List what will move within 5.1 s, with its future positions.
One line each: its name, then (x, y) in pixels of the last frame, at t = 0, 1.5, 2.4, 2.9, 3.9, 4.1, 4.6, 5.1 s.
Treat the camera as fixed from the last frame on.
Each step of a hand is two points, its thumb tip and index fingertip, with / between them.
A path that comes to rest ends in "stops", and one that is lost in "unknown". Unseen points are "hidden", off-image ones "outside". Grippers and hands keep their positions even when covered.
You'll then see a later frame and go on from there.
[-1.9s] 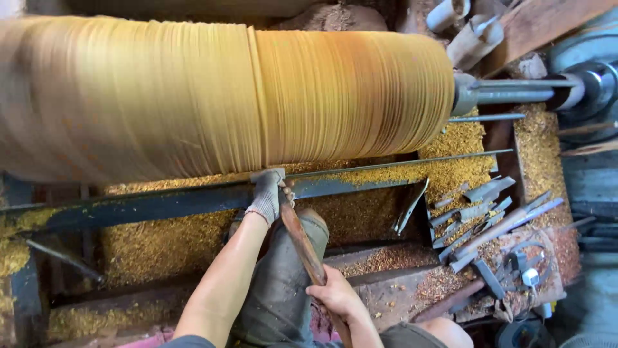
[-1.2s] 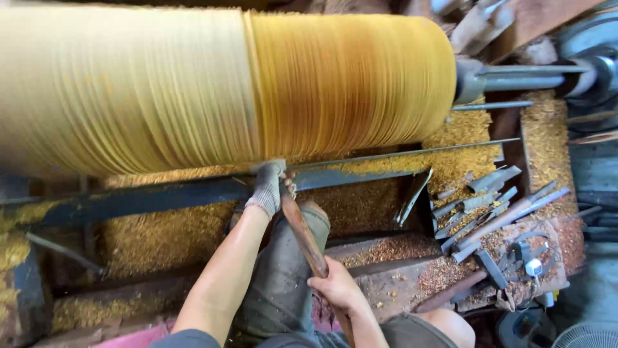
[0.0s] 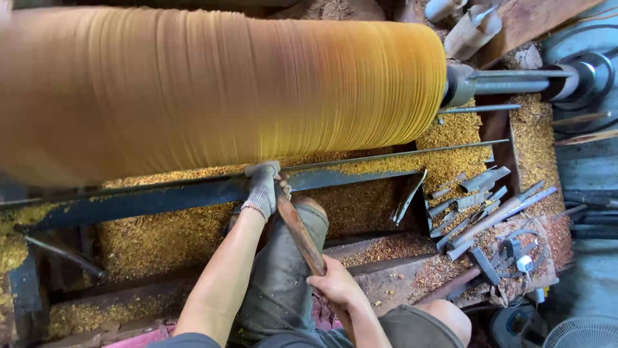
right hand: (308, 280)/(309, 263) (303, 280)/(306, 265) (300, 281)/(303, 263) (297, 282)/(302, 267) (293, 283)/(298, 267) stops

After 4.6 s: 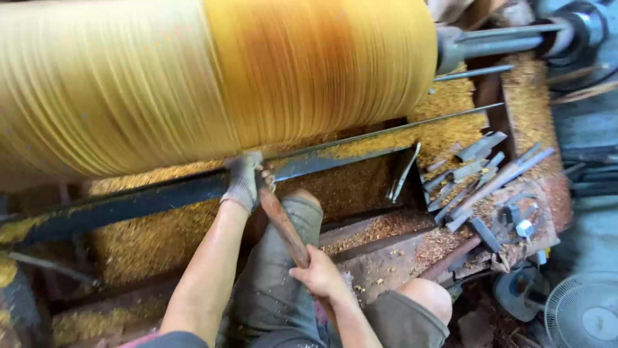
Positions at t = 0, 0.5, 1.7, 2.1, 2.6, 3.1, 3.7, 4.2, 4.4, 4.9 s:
left hand: (259, 162)/(261, 165) (265, 156)/(265, 164) (260, 164)/(268, 167) (273, 160)/(277, 161) (269, 162)/(275, 164) (264, 164)/(267, 166) (268, 163)/(274, 165) stops
right hand: (291, 272)/(298, 258) (289, 274)/(298, 261) (288, 273)/(299, 258) (296, 268)/(313, 244) (304, 266)/(312, 249) (302, 269)/(309, 253) (292, 271)/(306, 254) (293, 271)/(305, 257) (293, 276)/(306, 256) (295, 268)/(305, 254)

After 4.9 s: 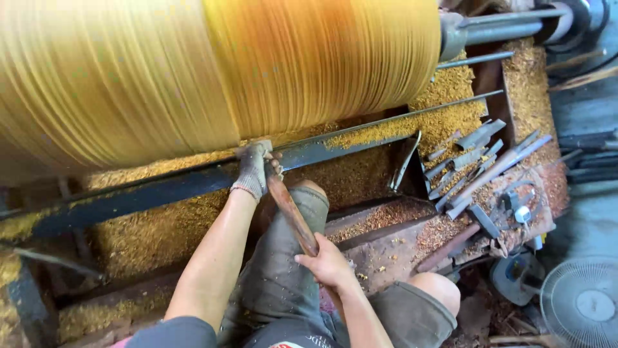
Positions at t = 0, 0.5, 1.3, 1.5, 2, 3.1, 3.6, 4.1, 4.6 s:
left hand: (269, 151)/(273, 154) (260, 154)/(261, 157) (257, 157)/(258, 157) (257, 159)/(261, 159) (259, 156)/(263, 155) (262, 152)/(266, 154) (265, 149)/(268, 152) (261, 157)/(264, 157) (257, 154)/(259, 155)

